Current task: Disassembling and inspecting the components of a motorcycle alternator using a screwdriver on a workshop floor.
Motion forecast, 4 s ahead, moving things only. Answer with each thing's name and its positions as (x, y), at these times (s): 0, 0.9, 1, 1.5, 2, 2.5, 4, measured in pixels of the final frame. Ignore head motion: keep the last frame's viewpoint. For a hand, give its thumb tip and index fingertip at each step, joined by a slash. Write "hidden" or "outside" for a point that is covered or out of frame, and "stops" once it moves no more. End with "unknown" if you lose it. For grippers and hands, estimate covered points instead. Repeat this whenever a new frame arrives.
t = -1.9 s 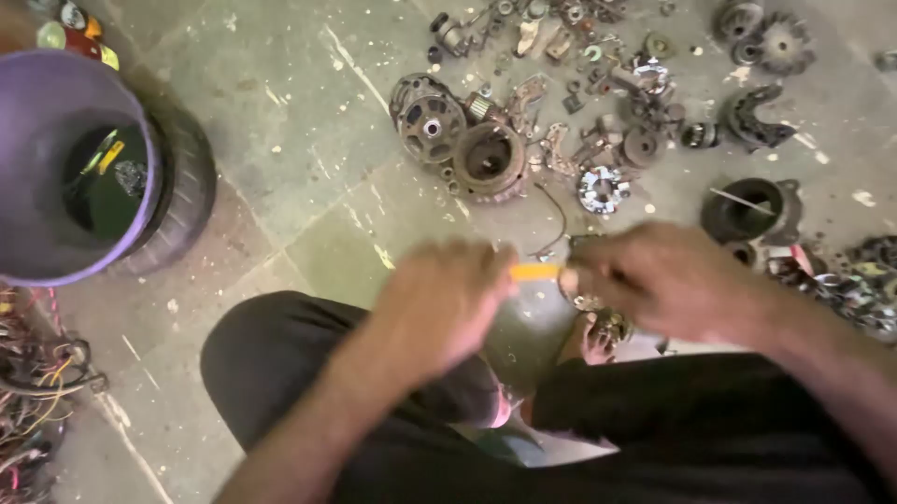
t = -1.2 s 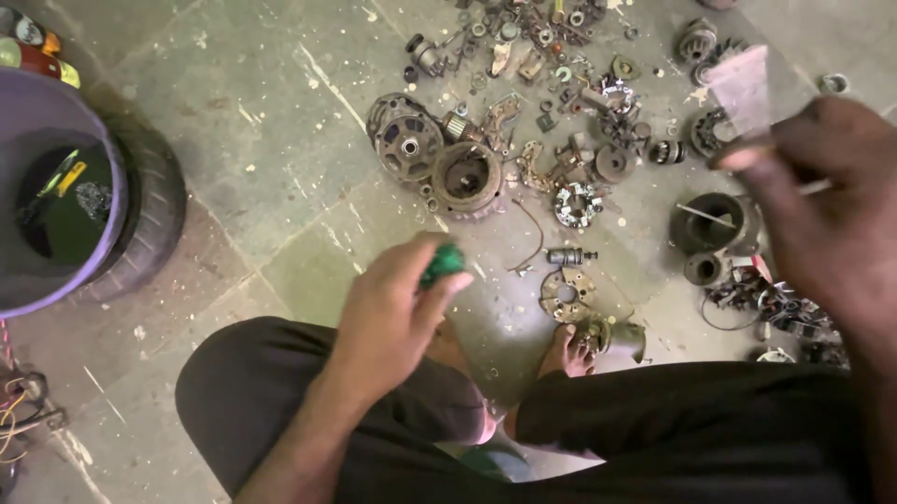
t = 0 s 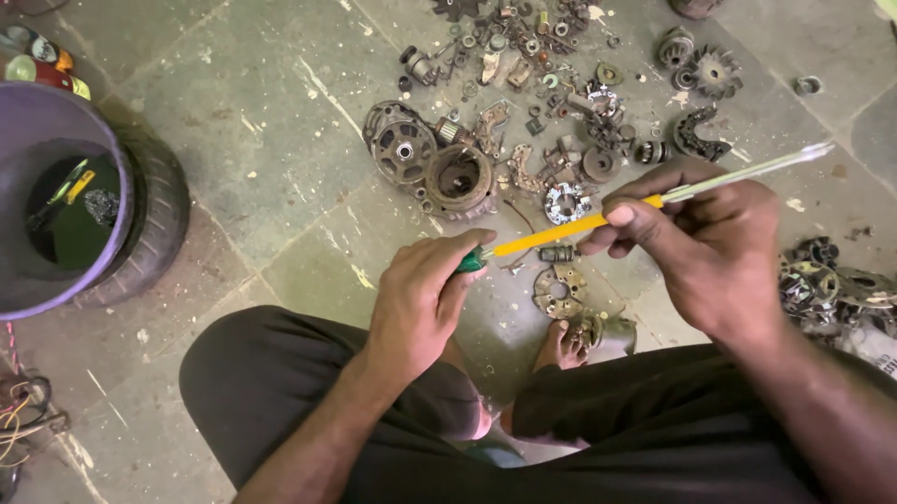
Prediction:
yellow screwdriver shaft: (652, 203) (646, 192) (644, 196) (617, 115) (535, 195) (548, 192) (527, 272)
green screwdriver handle: (471, 260) (522, 285) (518, 291) (679, 280) (650, 253) (628, 233) (585, 295)
round slotted alternator end cover: (404, 151) (404, 151) (404, 151) (404, 151) (410, 149) (409, 153) (480, 272)
left hand: (473, 272)/(485, 234) (545, 297)/(539, 255) (544, 300)/(534, 266) (436, 307)/(430, 212) (404, 183)/(417, 133) (414, 201)/(424, 133) (484, 283)/(460, 248)
right hand: (623, 204)/(618, 200) (541, 252)/(520, 246) (530, 264)/(514, 255) (612, 213)/(608, 182) (593, 238)/(584, 210) (594, 243)/(599, 224) (579, 306)/(550, 271)

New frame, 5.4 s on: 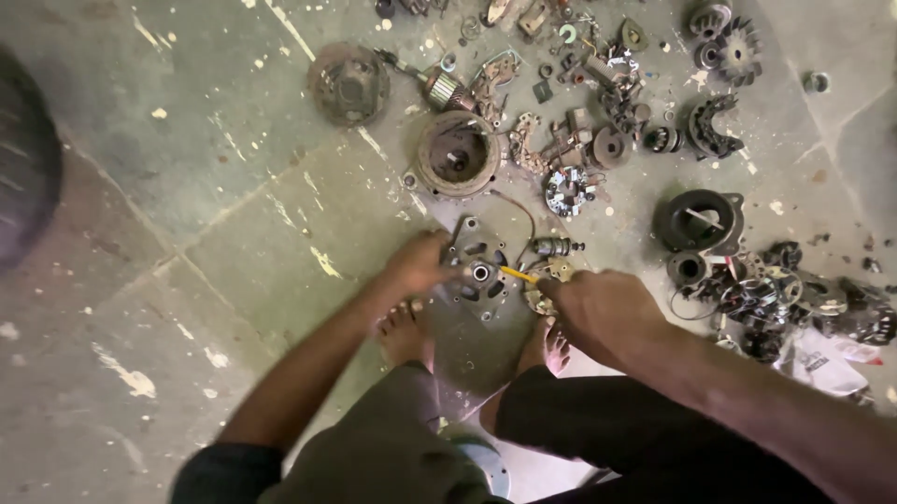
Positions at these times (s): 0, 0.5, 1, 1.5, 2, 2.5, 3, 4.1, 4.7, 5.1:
yellow screwdriver shaft: (521, 276) (514, 276) (512, 273) (510, 271) (507, 268) (517, 302) (527, 305) hidden (508, 289) (501, 294)
round slotted alternator end cover: (479, 272) (498, 285) (498, 285) (498, 285) (488, 281) (489, 302) (484, 289) (472, 290) stops
left hand: (464, 277)/(447, 245) (435, 169)/(415, 124) (494, 304)/(479, 288) (487, 298)/(461, 286) (509, 308)/(444, 254) (456, 307)/(466, 248) (451, 297)/(443, 237) (476, 309)/(432, 240) (479, 312)/(440, 237) (476, 311)/(441, 239)
right hand: (562, 310)/(554, 295) (523, 284)/(548, 281) (538, 270)/(545, 250) (534, 272)/(550, 249) (516, 264)/(536, 258) (520, 263)/(538, 270) (567, 259)/(551, 276) (512, 284)/(510, 286) (539, 294)/(545, 290) (546, 312)/(541, 299)

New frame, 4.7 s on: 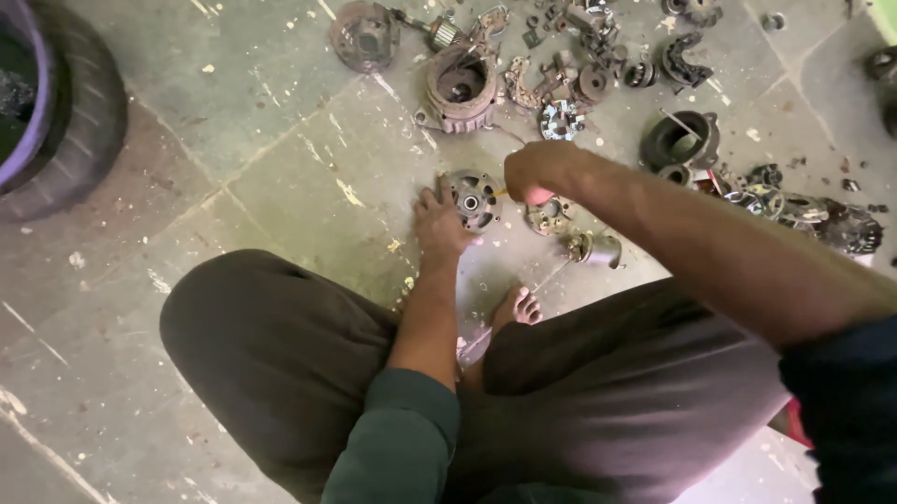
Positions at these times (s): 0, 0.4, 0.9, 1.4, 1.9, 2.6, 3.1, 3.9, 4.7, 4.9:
round slotted alternator end cover: (469, 202) (466, 200) (466, 201) (461, 205) (468, 201) (470, 199) (464, 182) (456, 177) (451, 189) (460, 186)
left hand: (479, 241)/(437, 173) (475, 240)/(438, 175) (476, 242)/(437, 175) (472, 244)/(434, 178) (461, 236)/(433, 178) (473, 239)/(439, 170) (446, 231)/(444, 151) (441, 229)/(443, 152) (438, 236)/(439, 159) (451, 231)/(420, 157)
right hand: (528, 190)/(533, 191) (535, 199)/(530, 194) (531, 207)/(529, 197) (520, 206)/(518, 203) (524, 144)/(514, 148) (519, 146)/(504, 153) (506, 142)/(496, 163) (498, 149)/(488, 174) (501, 150)/(489, 166) (503, 154)/(496, 171)

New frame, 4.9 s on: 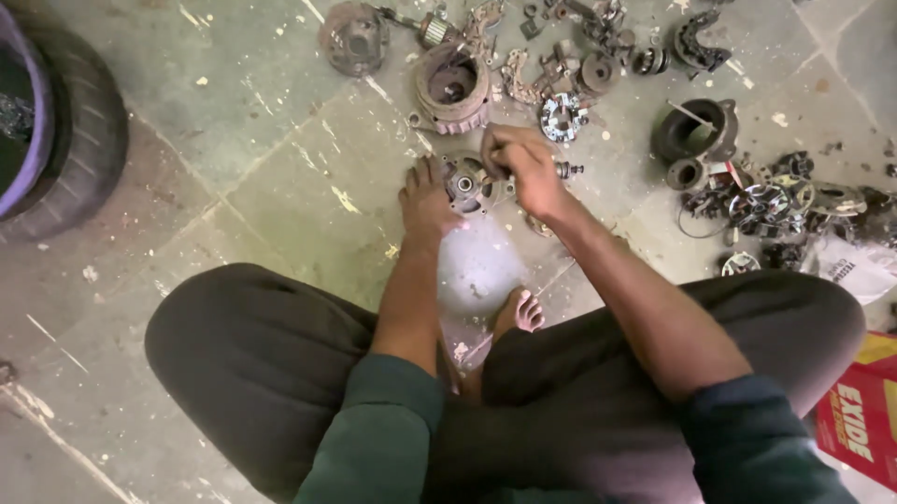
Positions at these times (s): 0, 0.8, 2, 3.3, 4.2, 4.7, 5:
right hand: (501, 151)/(496, 168) (500, 163)/(520, 156) (483, 163)/(512, 132) (520, 159)/(494, 149) (495, 164)/(499, 132) (517, 154)/(509, 145) (491, 164)/(506, 131)

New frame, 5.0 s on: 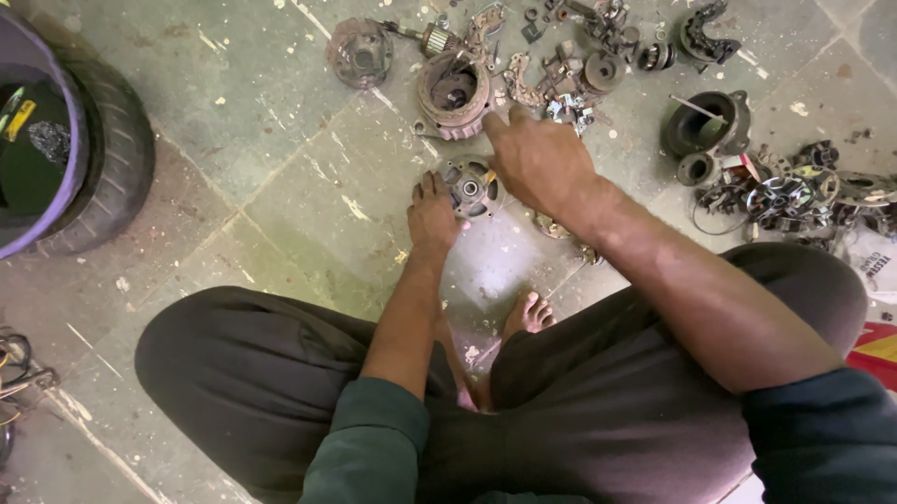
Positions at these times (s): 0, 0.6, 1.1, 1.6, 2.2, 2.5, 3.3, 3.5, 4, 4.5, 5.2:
yellow screwdriver shaft: (489, 176) (491, 176) (492, 176) (490, 177) (490, 176) (493, 176) hidden hidden hidden (559, 141) hidden
left hand: (467, 226)/(433, 171) (466, 226)/(432, 171) (466, 227)/(433, 171) (465, 226)/(432, 172) (465, 226)/(432, 172) (465, 226)/(434, 172) (479, 186)/(475, 181) (477, 192)/(472, 186) (479, 190)/(474, 184) (482, 188)/(478, 184) (468, 164)/(469, 157)
right hand: (487, 165)/(503, 131) (519, 156)/(493, 143) (526, 163)/(503, 152) (519, 163)/(522, 157) (504, 164)/(514, 148) (499, 167)/(509, 125) (522, 160)/(507, 141) (522, 153)/(522, 152) (528, 161)/(524, 156) (595, 124)/(582, 116) (494, 135)/(489, 116)

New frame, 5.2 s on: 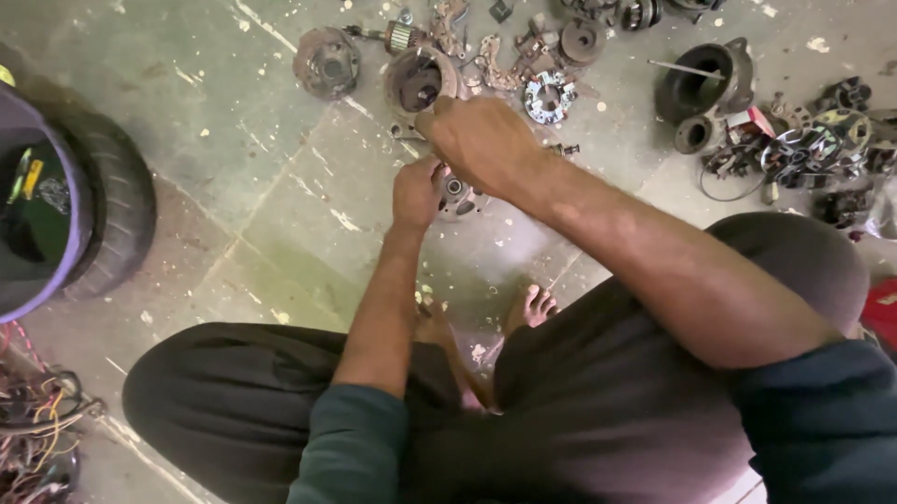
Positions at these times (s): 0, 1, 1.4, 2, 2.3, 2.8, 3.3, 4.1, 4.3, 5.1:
left hand: (444, 168)/(445, 160) (343, 104)/(344, 100) (212, 41)/(201, 22) (272, 103)/(266, 88) (286, 136)/(282, 124) (219, 71)/(217, 55) (385, 146)/(376, 133) (468, 219)/(435, 177) (469, 220)/(434, 176) (471, 218)/(427, 169)
right hand: (447, 149)/(440, 128) (427, 144)/(421, 128) (435, 131)/(431, 126) (431, 125)/(424, 111) (426, 123)/(422, 108) (413, 142)/(398, 107) (411, 132)/(411, 136) (441, 98)/(452, 142) (432, 104)/(447, 145) (428, 123)/(449, 160)

